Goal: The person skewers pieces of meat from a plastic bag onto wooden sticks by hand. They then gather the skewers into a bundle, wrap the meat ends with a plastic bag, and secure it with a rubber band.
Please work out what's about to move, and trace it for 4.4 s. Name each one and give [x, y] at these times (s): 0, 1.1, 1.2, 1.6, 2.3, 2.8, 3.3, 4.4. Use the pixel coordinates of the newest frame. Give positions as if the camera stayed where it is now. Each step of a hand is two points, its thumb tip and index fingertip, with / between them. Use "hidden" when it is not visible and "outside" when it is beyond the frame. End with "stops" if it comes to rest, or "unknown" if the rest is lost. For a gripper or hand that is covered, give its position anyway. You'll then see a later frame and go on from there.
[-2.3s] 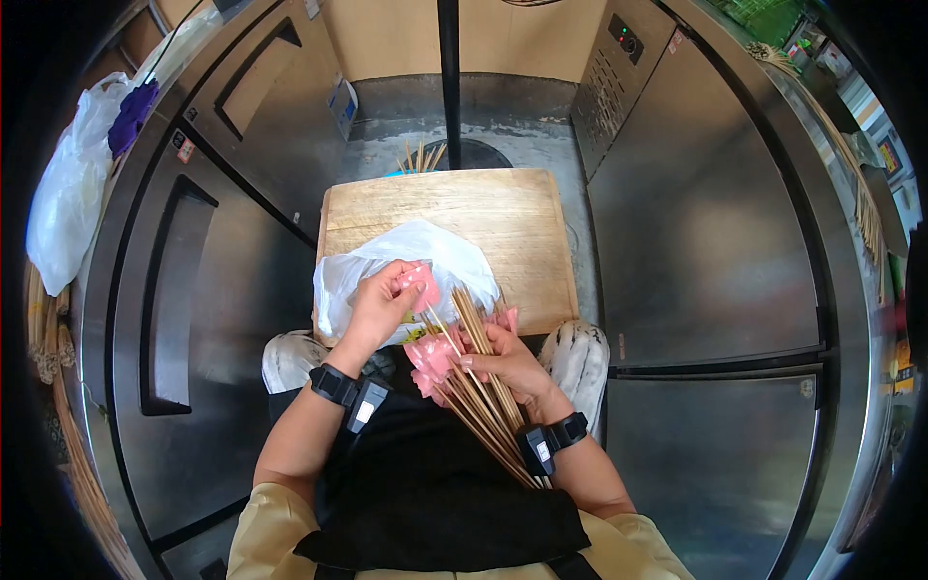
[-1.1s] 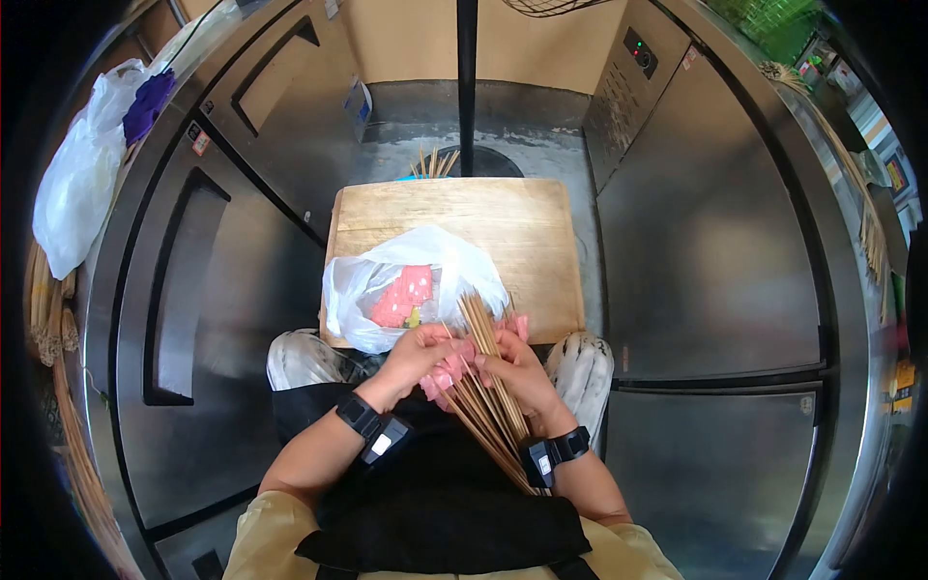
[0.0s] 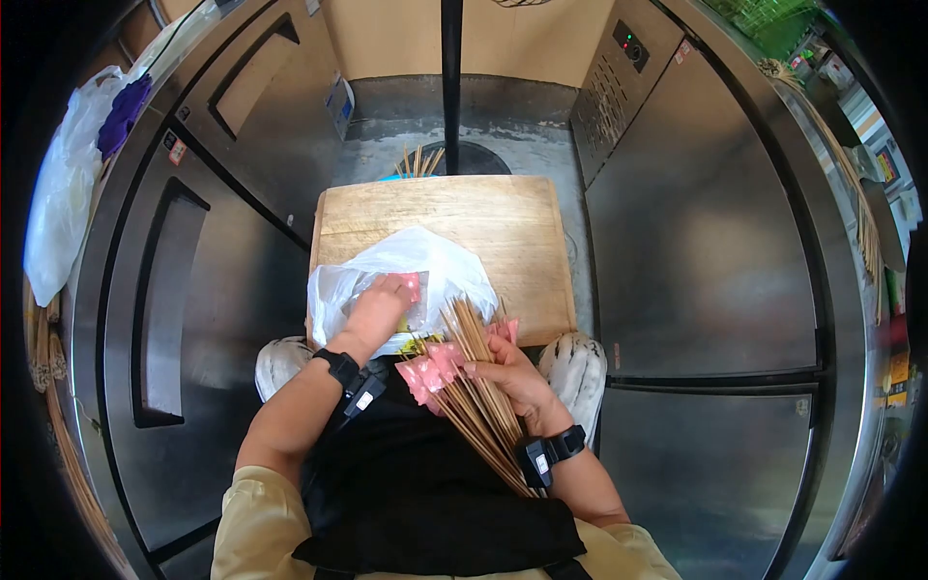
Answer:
pink meat slice: [407, 287] [417, 299] [415, 298] [416, 300] [434, 324] [439, 339] hidden hidden
pink meat slice: hidden hidden hidden hidden hidden hidden [401, 289] [443, 328]
left hand: [401, 305]/[405, 295] [423, 299]/[416, 274] [423, 297]/[415, 272] [418, 296]/[411, 272] [438, 328]/[435, 301] [427, 318]/[433, 316] [396, 280]/[391, 272] [443, 329]/[435, 314]

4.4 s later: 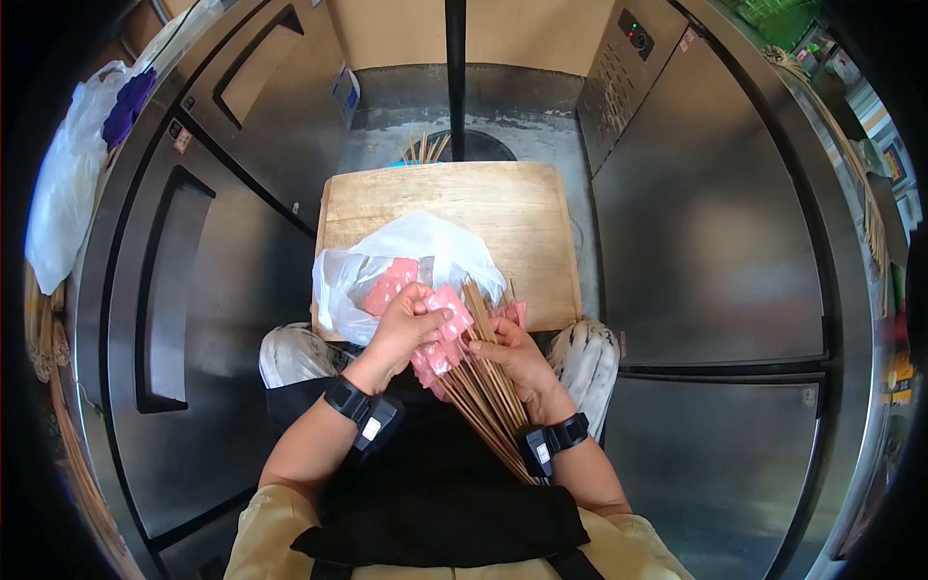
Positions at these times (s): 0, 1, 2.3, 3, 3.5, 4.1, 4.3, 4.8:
pink meat slice: [448, 312] [436, 292] hidden hidden hidden hidden hidden hidden
pink meat slice: hidden hidden [405, 277] [417, 280] [435, 297] [446, 326] hidden hidden
left hand: [448, 313]/[441, 298] [432, 290]/[434, 279] [405, 292]/[406, 274] [407, 259]/[404, 262] [430, 282]/[430, 279] [424, 299]/[424, 295] [394, 284]/[389, 267] [396, 268]/[387, 269]

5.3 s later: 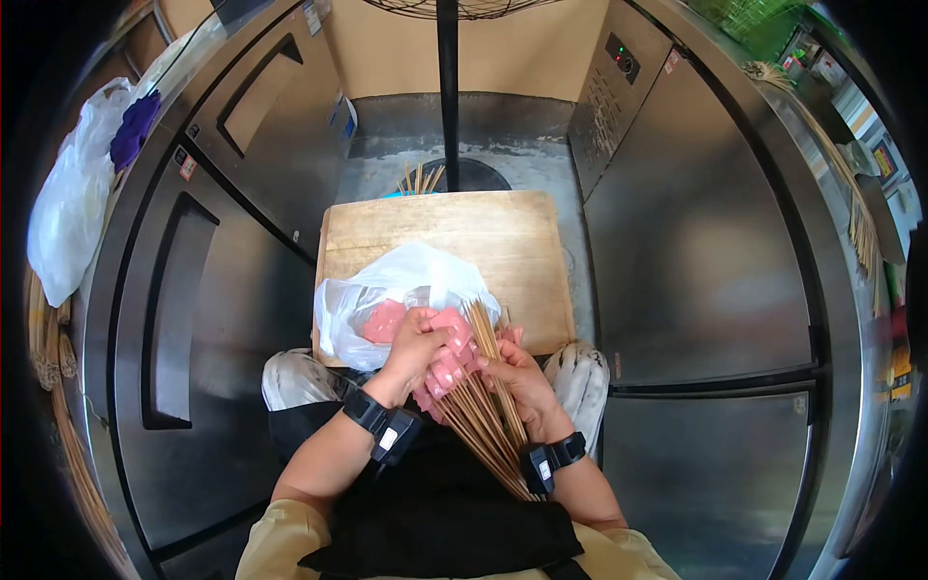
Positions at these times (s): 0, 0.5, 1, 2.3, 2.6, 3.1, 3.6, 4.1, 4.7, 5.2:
pink meat slice: [450, 328] [436, 296] [450, 314] hidden hidden hidden hidden hidden hidden hidden
pink meat slice: hidden hidden hidden [393, 312] [393, 312] [393, 304] [412, 302] [421, 302] [432, 323] [450, 362]
left hand: [451, 328]/[438, 313] [437, 297]/[438, 288] [447, 310]/[452, 306] [397, 316]/[389, 308] [388, 320]/[387, 307] [393, 304]/[389, 302] [413, 301]/[416, 291] [423, 301]/[426, 293] [426, 305]/[429, 299] [452, 352]/[456, 350]
right hand: [481, 361]/[481, 352] [472, 364]/[476, 356] [469, 363]/[471, 353] [471, 366]/[462, 353] [469, 366]/[462, 349] [472, 368]/[459, 351] [469, 367]/[465, 354] [464, 374]/[463, 350] [464, 377]/[463, 350] [461, 370]/[464, 345]

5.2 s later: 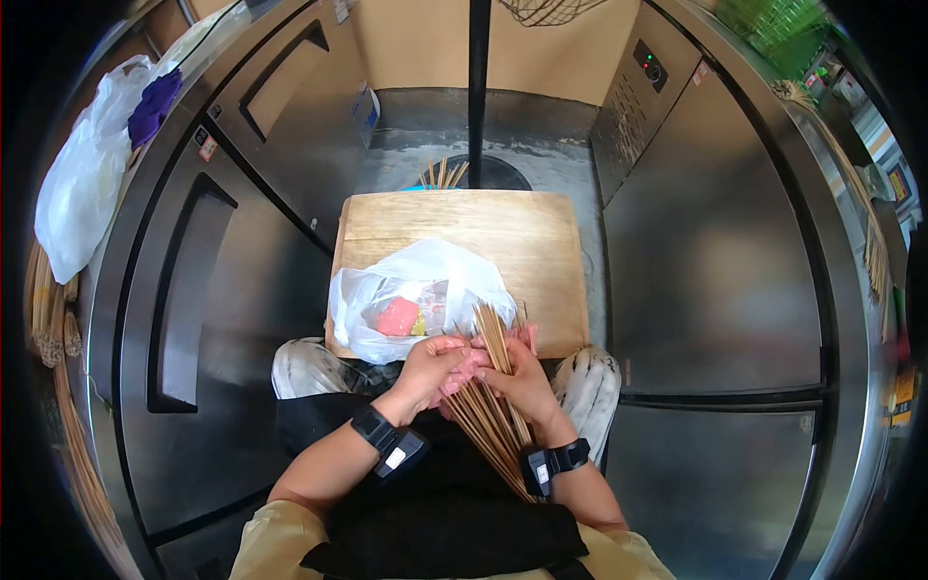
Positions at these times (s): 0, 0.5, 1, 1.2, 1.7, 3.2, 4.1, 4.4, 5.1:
pink meat slice: [397, 316] [403, 311] [421, 311] [426, 310] [427, 309] [428, 314] [435, 305] [446, 317] [464, 357]
left hand: [469, 349]/[473, 348] [399, 323]/[388, 304] [410, 310]/[409, 296] [417, 315]/[416, 302] [417, 315]/[412, 305] [422, 320]/[414, 312] [436, 308]/[436, 297] [446, 315]/[450, 308] [453, 340]/[460, 337]

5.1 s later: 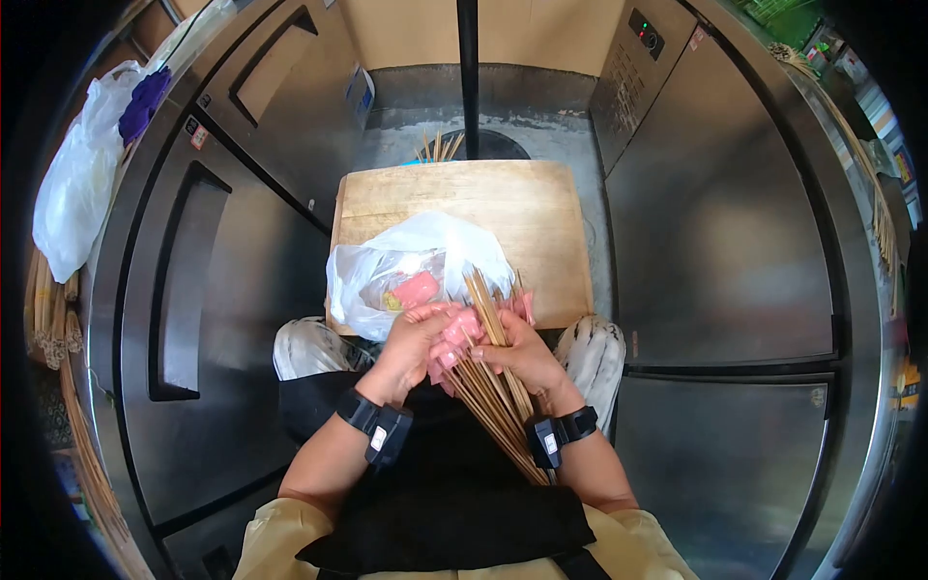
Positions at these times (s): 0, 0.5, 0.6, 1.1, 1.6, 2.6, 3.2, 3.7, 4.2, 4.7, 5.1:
pink meat slice: [415, 290] [415, 290] [415, 290] [425, 283] [427, 285] [435, 271] [448, 279] [453, 299] [462, 329] [464, 324] hidden
left hand: [451, 310]/[458, 308] [459, 321]/[463, 318] [438, 302]/[440, 301] [421, 296]/[418, 278] [420, 292]/[413, 284] [434, 267]/[437, 259] [447, 270]/[452, 271] [443, 282]/[449, 276] [464, 313]/[464, 312] [469, 312]/[457, 304] [423, 294]/[417, 281]
right hand: [474, 351]/[471, 321] [490, 328]/[480, 325] [494, 323]/[480, 323] [483, 329]/[475, 319] [490, 329]/[478, 317] [481, 335]/[471, 323] [480, 338]/[478, 334] [476, 341]/[479, 337] [484, 333]/[481, 328] stops

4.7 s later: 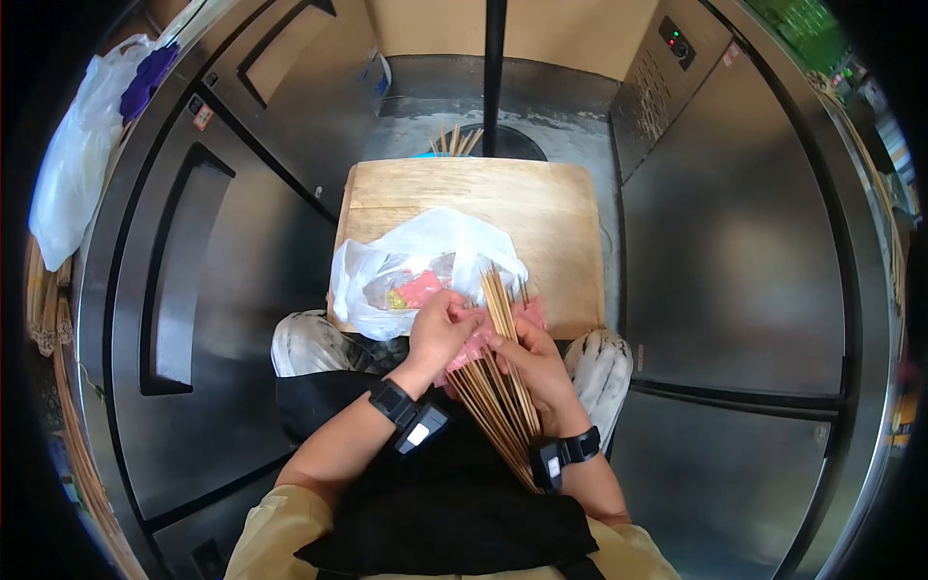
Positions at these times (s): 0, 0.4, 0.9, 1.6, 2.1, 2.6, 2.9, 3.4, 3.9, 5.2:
bundle of wooden skewers: [499, 387] [490, 383] [491, 388] [498, 393] [497, 394] [495, 394] [482, 398] [487, 402] [483, 407] [440, 351]
pink meat slice: [419, 289] [425, 286] [416, 274] [443, 275] [448, 295] [470, 340] hidden hidden hidden hidden
left hand: [478, 318]/[466, 309] [431, 295]/[425, 282] [425, 284]/[415, 273] [439, 269]/[440, 263] [443, 288]/[444, 280] [459, 318]/[466, 317] [453, 396]/[455, 413] [477, 417]/[492, 416] [475, 420]/[491, 418] [446, 402]/[491, 366]
right hand: [492, 340]/[490, 336] [492, 338]/[487, 340] [484, 342]/[479, 340] [474, 350]/[480, 349] [474, 353]/[481, 352] [474, 349]/[476, 345] [475, 345]/[476, 344] [478, 345]/[478, 341] [472, 349]/[471, 347] [440, 259]/[441, 250]

